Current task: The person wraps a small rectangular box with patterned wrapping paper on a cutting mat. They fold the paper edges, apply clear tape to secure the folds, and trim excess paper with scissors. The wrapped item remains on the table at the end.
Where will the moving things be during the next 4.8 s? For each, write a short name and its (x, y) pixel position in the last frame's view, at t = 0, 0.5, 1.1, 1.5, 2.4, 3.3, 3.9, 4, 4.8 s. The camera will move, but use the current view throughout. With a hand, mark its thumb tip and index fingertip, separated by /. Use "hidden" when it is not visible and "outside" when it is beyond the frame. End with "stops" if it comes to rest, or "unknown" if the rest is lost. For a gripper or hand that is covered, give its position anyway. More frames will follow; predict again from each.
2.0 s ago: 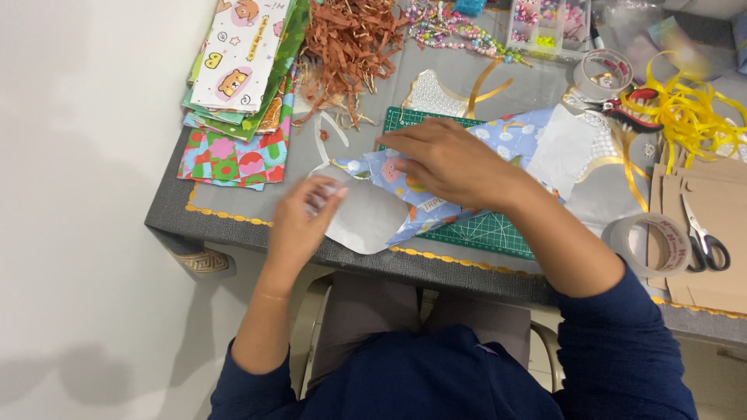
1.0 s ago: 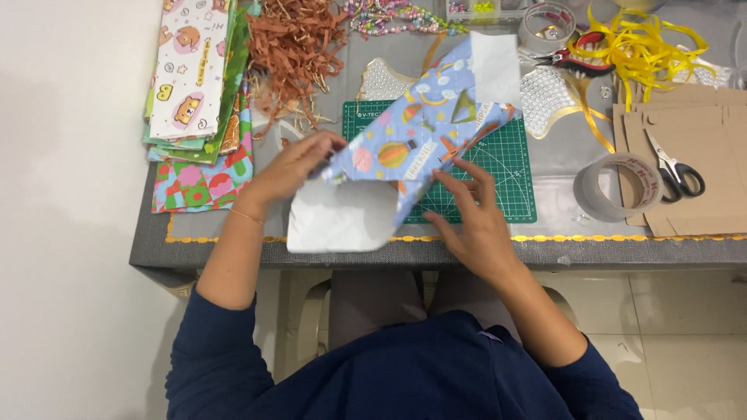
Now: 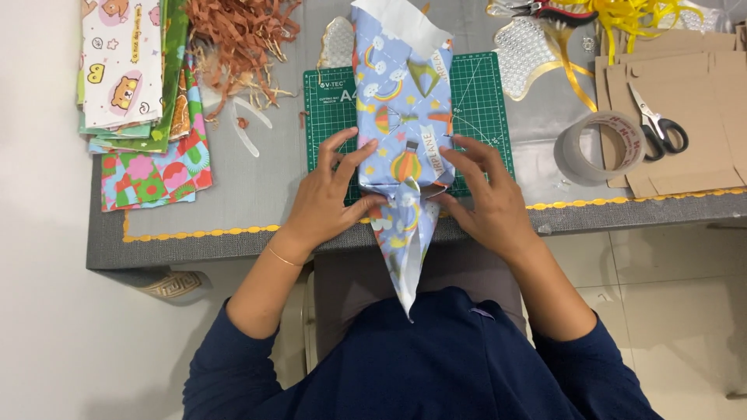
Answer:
left hand: (386, 200)/(375, 143) (398, 198)/(384, 155) (404, 205)/(397, 177) (399, 200)/(404, 192) (396, 205)/(394, 183) (393, 203)/(395, 179) (393, 202)/(399, 177) (395, 202)/(402, 179) (411, 191)/(409, 187)
right hand: (436, 192)/(442, 153) (450, 181)/(434, 193) (445, 185)/(444, 180) (449, 194)/(440, 195) (407, 204)/(408, 190) (409, 193)/(412, 203) (402, 197)/(407, 198) (406, 196)/(409, 197) (448, 180)/(441, 193)

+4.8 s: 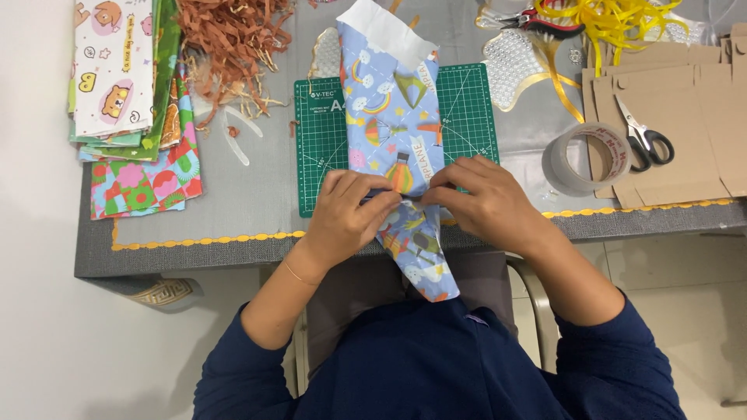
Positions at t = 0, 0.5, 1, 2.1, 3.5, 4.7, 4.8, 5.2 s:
box wrapped in blue patterned paper: (393, 132) (391, 128) (391, 130) (396, 138) (389, 136) (379, 141) (375, 143) (372, 142)
left hand: (399, 201)/(396, 197) (396, 196)/(399, 190) (417, 274)/(412, 243) (371, 257)/(368, 258) (378, 262)/(360, 256) (374, 301)/(361, 301) (393, 313)/(371, 316) (357, 259)/(373, 239)
right hand: (434, 190)/(428, 204) (438, 199)/(433, 205) (464, 220)/(452, 226) (409, 233)/(408, 219) (428, 245)/(421, 252) (393, 295)/(383, 248) (396, 270)/(386, 248) (397, 264)/(386, 257)

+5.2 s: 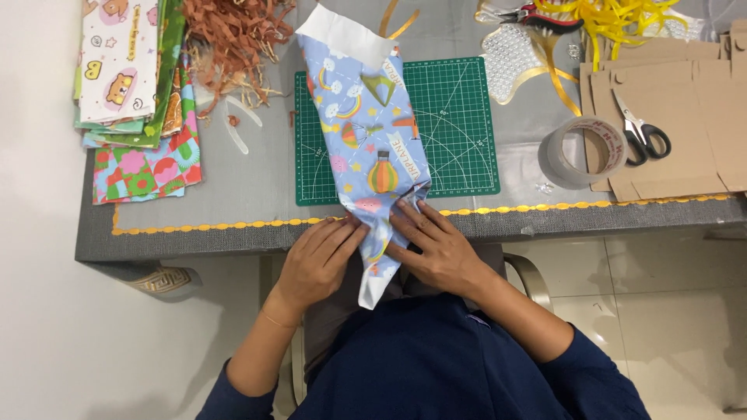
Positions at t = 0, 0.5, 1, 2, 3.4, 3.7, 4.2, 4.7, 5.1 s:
box wrapped in blue patterned paper: (369, 131) (370, 129) (374, 125) (376, 123) (379, 124) stops
left hand: (351, 246)/(368, 227) (364, 237)/(392, 214) (392, 233)/(396, 204) (404, 240)/(409, 212) (348, 193)/(376, 195) (350, 193)/(378, 195) (362, 203)/(392, 198) (397, 209)/(409, 202) (407, 200)/(410, 189)
right hand: (392, 253)/(381, 245) (391, 268)/(397, 252) (416, 256)/(432, 256) (433, 230)/(451, 205) (452, 287)/(449, 287) (450, 296)/(443, 294) (443, 234)/(445, 220) (435, 235)/(416, 210) (436, 249)/(438, 213)

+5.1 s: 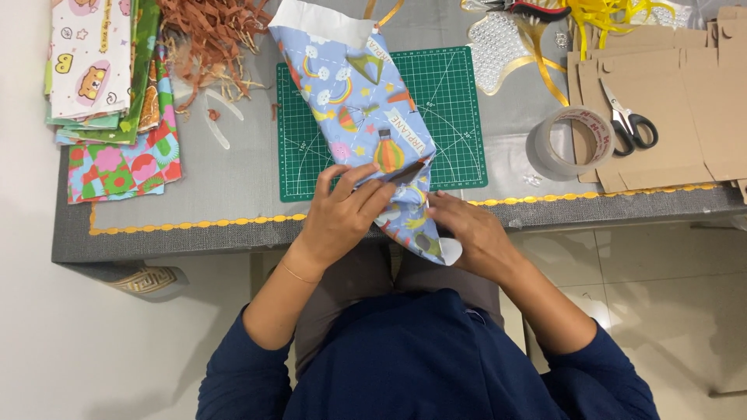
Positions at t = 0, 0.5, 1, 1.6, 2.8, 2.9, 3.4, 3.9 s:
left hand: (392, 195)/(394, 184) (402, 177)/(390, 175) (391, 164)/(397, 171) (400, 187)/(406, 173) (394, 198)/(377, 184) (384, 193)/(371, 189) (384, 220)/(369, 184) (364, 236)/(333, 200)
right hand: (423, 244)/(423, 207) (431, 231)/(426, 210) (458, 196)/(453, 205) (411, 226)/(396, 226) (404, 160)/(411, 161) (403, 152)/(407, 155) (430, 245)/(426, 239) (403, 270)/(392, 269)

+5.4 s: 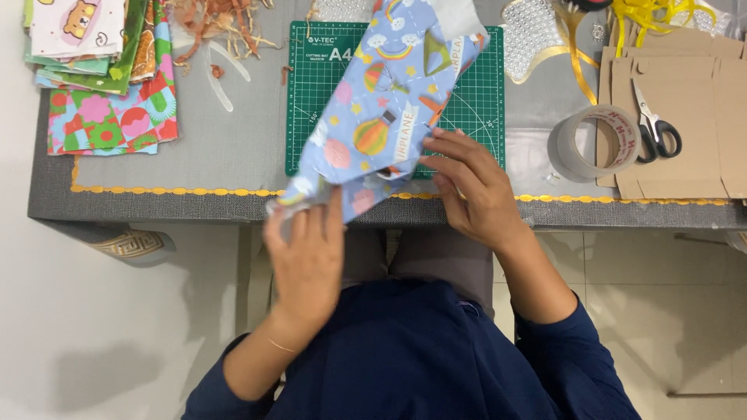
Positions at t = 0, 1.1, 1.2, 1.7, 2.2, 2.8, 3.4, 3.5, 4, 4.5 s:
box wrapped in blue patterned paper: (389, 98) (372, 85) stops
left hand: (338, 226)/(337, 191) (333, 157)/(331, 161) (327, 163)/(328, 163) (322, 159)/(313, 163) (334, 168)/(326, 162) (338, 158)/(335, 159) (320, 174)/(310, 150) (311, 171)/(304, 152) (314, 165)/(302, 160) (229, 160)/(224, 172)
right hand: (430, 168)/(418, 157) (354, 142)/(326, 152) (345, 149)/(332, 154) (357, 141)/(336, 141) (347, 165)/(333, 131) (342, 159)/(334, 131) (332, 169)/(329, 131) (338, 165)/(335, 132) (342, 144)/(331, 120) (344, 148)/(308, 129)

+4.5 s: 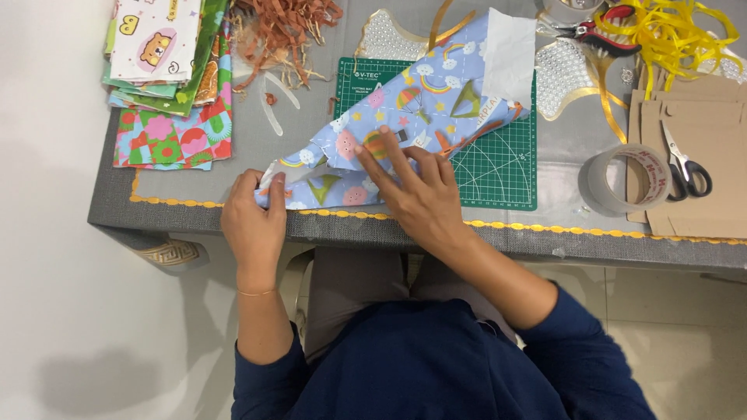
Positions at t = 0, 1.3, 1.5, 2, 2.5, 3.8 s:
left hand: (278, 177)/(272, 187) (296, 155)/(301, 147) (291, 159)/(282, 161) (313, 182)/(295, 135) (352, 178)/(353, 169) (372, 255)/(365, 190)
right hand: (388, 171)/(358, 153) (381, 154)/(372, 141) (380, 158)/(369, 143) (379, 153)/(370, 141) (383, 152)/(370, 139) (362, 186)/(348, 165)

